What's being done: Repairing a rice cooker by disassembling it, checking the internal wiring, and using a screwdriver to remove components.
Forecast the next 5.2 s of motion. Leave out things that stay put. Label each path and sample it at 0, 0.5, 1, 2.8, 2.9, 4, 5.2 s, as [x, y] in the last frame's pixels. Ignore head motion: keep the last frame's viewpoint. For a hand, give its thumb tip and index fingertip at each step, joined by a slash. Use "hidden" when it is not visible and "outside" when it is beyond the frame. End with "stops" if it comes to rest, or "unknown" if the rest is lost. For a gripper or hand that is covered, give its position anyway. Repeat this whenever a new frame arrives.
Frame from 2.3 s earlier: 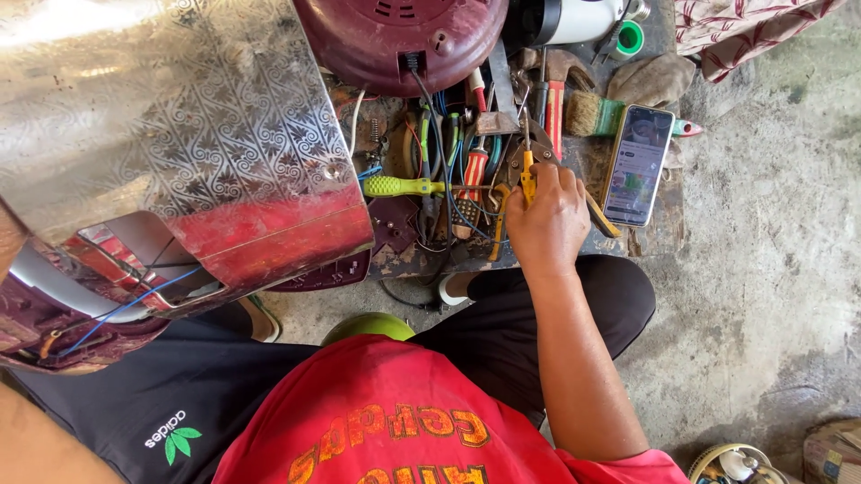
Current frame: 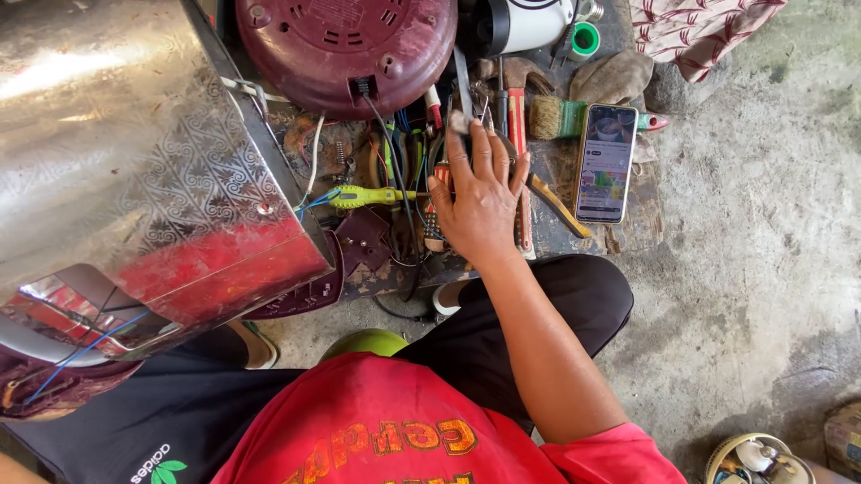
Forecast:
steel and maroon rice cooker: hidden hidden [80, 207] [180, 232] [183, 233] outside outside
metal try square: [463, 94] [484, 92] [459, 103] [471, 105] [471, 105] [471, 105] hidden
right hand: [437, 172]/[448, 134] [490, 162]/[507, 118] [481, 168]/[491, 132] outside outside outside outside

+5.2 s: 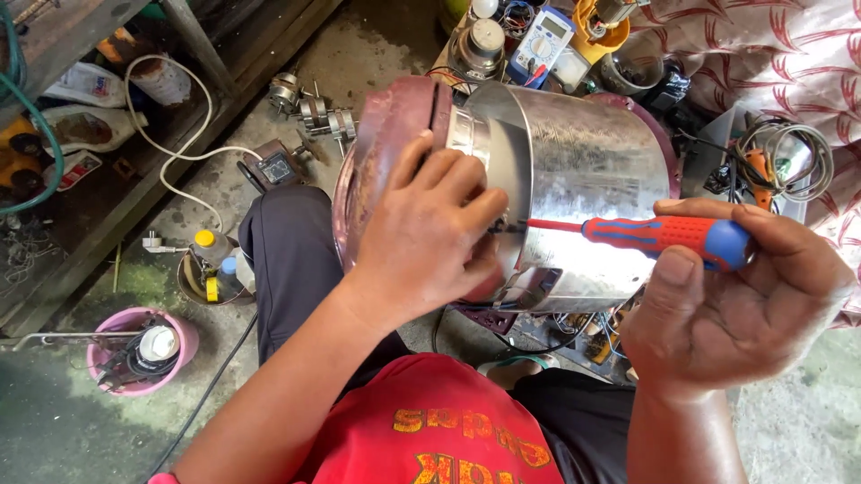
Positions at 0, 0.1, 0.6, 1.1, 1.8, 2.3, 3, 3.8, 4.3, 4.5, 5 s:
steel and maroon rice cooker: [518, 195] [520, 198] [524, 195] [521, 194] [525, 199] [530, 200] [526, 199] [522, 192] [532, 189] [535, 192] [542, 215]
red and blue screwdriver: [639, 234] [643, 234] [642, 233] [638, 223] [626, 219] [625, 197] hidden hidden hidden hidden [614, 218]
left hand: [482, 237]/[487, 210] [489, 242]/[493, 215] [519, 283]/[506, 213] [517, 282]/[512, 215] [503, 240]/[509, 224] [508, 252]/[517, 220] [508, 245]/[522, 215] [512, 238]/[530, 211] [514, 236]/[529, 207] [515, 227]/[527, 208] [527, 206]/[533, 203]
right hand: [691, 252]/[760, 223] [691, 249]/[762, 218] [686, 246]/[759, 219] [672, 231]/[742, 205] [616, 231]/[687, 183] [603, 212]/[649, 181] unknown

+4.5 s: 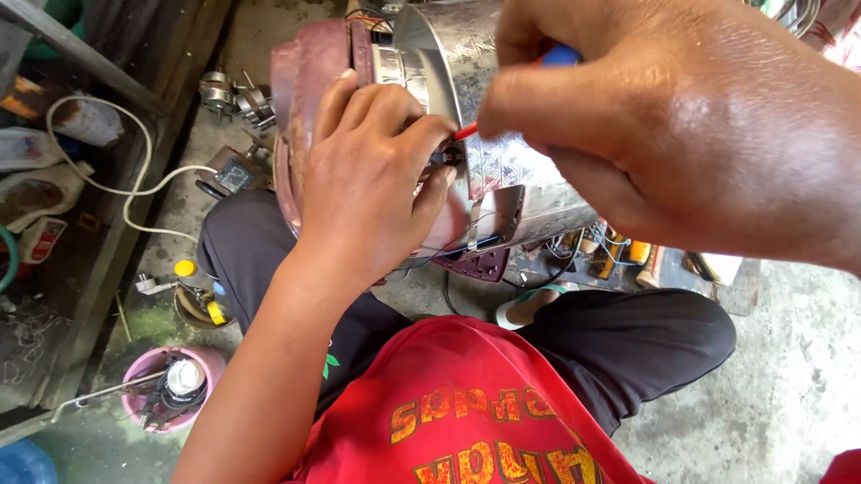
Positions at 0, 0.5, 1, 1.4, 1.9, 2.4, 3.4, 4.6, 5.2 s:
steel and maroon rice cooker: [444, 121] [466, 144] [464, 145] [461, 151] [451, 142] [453, 137] [458, 143] [449, 140] [451, 141]
red and blue screwdriver: hidden [516, 125] [566, 151] [546, 240] [525, 231] [530, 223] [513, 223] [500, 217] [489, 222]
left hand: [438, 167]/[440, 142] [447, 139]/[451, 134] [444, 164]/[455, 173] [428, 182]/[425, 191] [437, 178]/[421, 179] [445, 168]/[426, 160] [439, 167]/[430, 161] [430, 170]/[429, 169] [433, 156]/[431, 149]

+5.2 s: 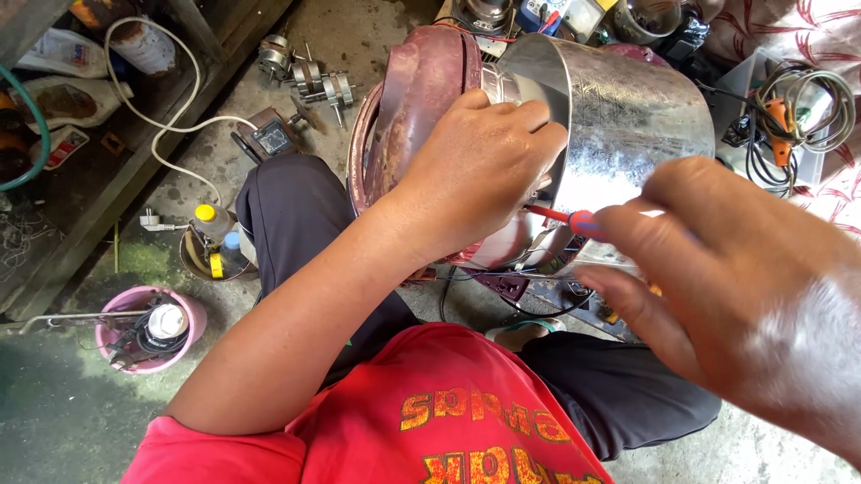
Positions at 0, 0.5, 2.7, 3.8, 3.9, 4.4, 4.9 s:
steel and maroon rice cooker: [558, 151] [564, 151] hidden [599, 163] [592, 159] [534, 142] [541, 128]
red and blue screwdriver: [595, 225] [598, 221] [697, 422] [610, 351] [603, 350] [600, 289] [622, 236]
right hand: [614, 261]/[613, 222] [625, 264]/[619, 221] [753, 439]/[721, 404] [632, 360]/[636, 322] [618, 340]/[624, 309] [571, 260]/[588, 241] [597, 228]/[610, 210]

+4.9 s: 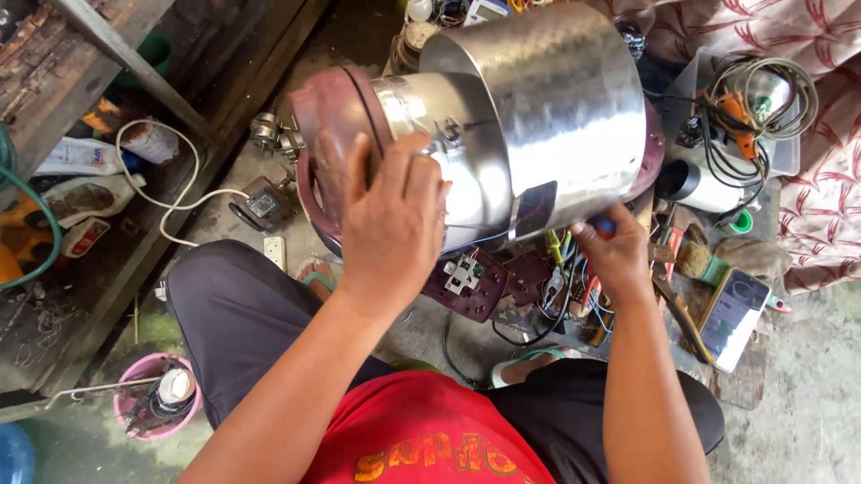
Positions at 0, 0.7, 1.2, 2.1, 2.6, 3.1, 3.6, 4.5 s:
steel and maroon rice cooker: [478, 141] [478, 146] [490, 152] [490, 152] [490, 152] [483, 132] [500, 143] [503, 146]
red and blue screwdriver: [601, 231] [588, 260] [620, 342] [615, 358] [636, 301] [536, 220] [535, 229] [540, 224]
small round white thermostat: hidden hidden hidden hidden hidden [471, 128] [481, 143] [491, 178]
left hand: [448, 179]/[435, 173] [468, 160]/[447, 161] [540, 321]/[537, 322] [518, 296]/[531, 281] [475, 209]/[482, 182] [451, 158]/[448, 133] [462, 135]/[465, 142] [476, 185]/[467, 182]
right hand: [574, 227]/[585, 208] [562, 242]/[580, 224] [630, 313]/[661, 289] [624, 328]/[643, 310] [613, 271]/[620, 251] [511, 198]/[517, 170] [518, 200]/[517, 172] [520, 188]/[526, 174]

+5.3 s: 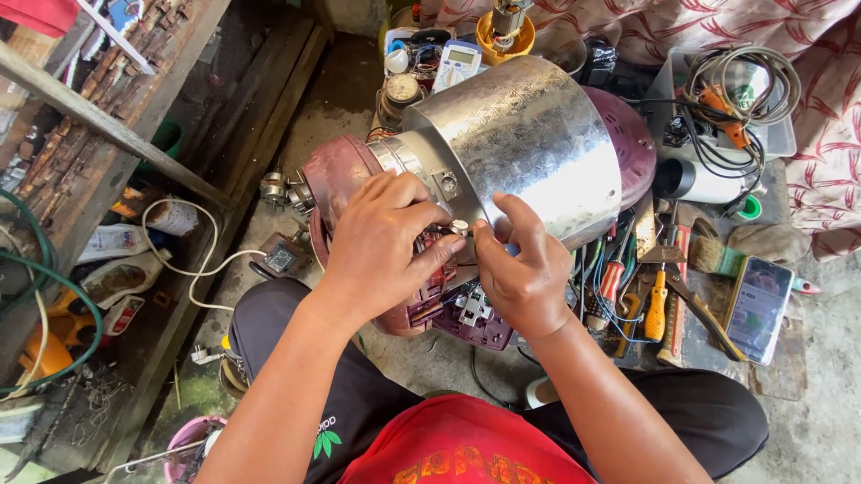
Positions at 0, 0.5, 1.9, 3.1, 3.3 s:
steel and maroon rice cooker: [464, 177] [469, 173] [474, 177] [489, 168] [486, 168]
red and blue screwdriver: [511, 251] hidden [514, 286] [484, 324] [478, 324]
small round white thermostat: [459, 227] [458, 233] [465, 245] stops
left hand: [455, 235]/[443, 228] [451, 253]/[446, 229] [460, 260]/[451, 238] [463, 253]/[467, 244] [470, 253]/[464, 241]
right hand: [479, 224]/[475, 232] [480, 230]/[472, 226] [482, 261]/[482, 247] [469, 266]/[468, 265] [464, 266]/[463, 267]

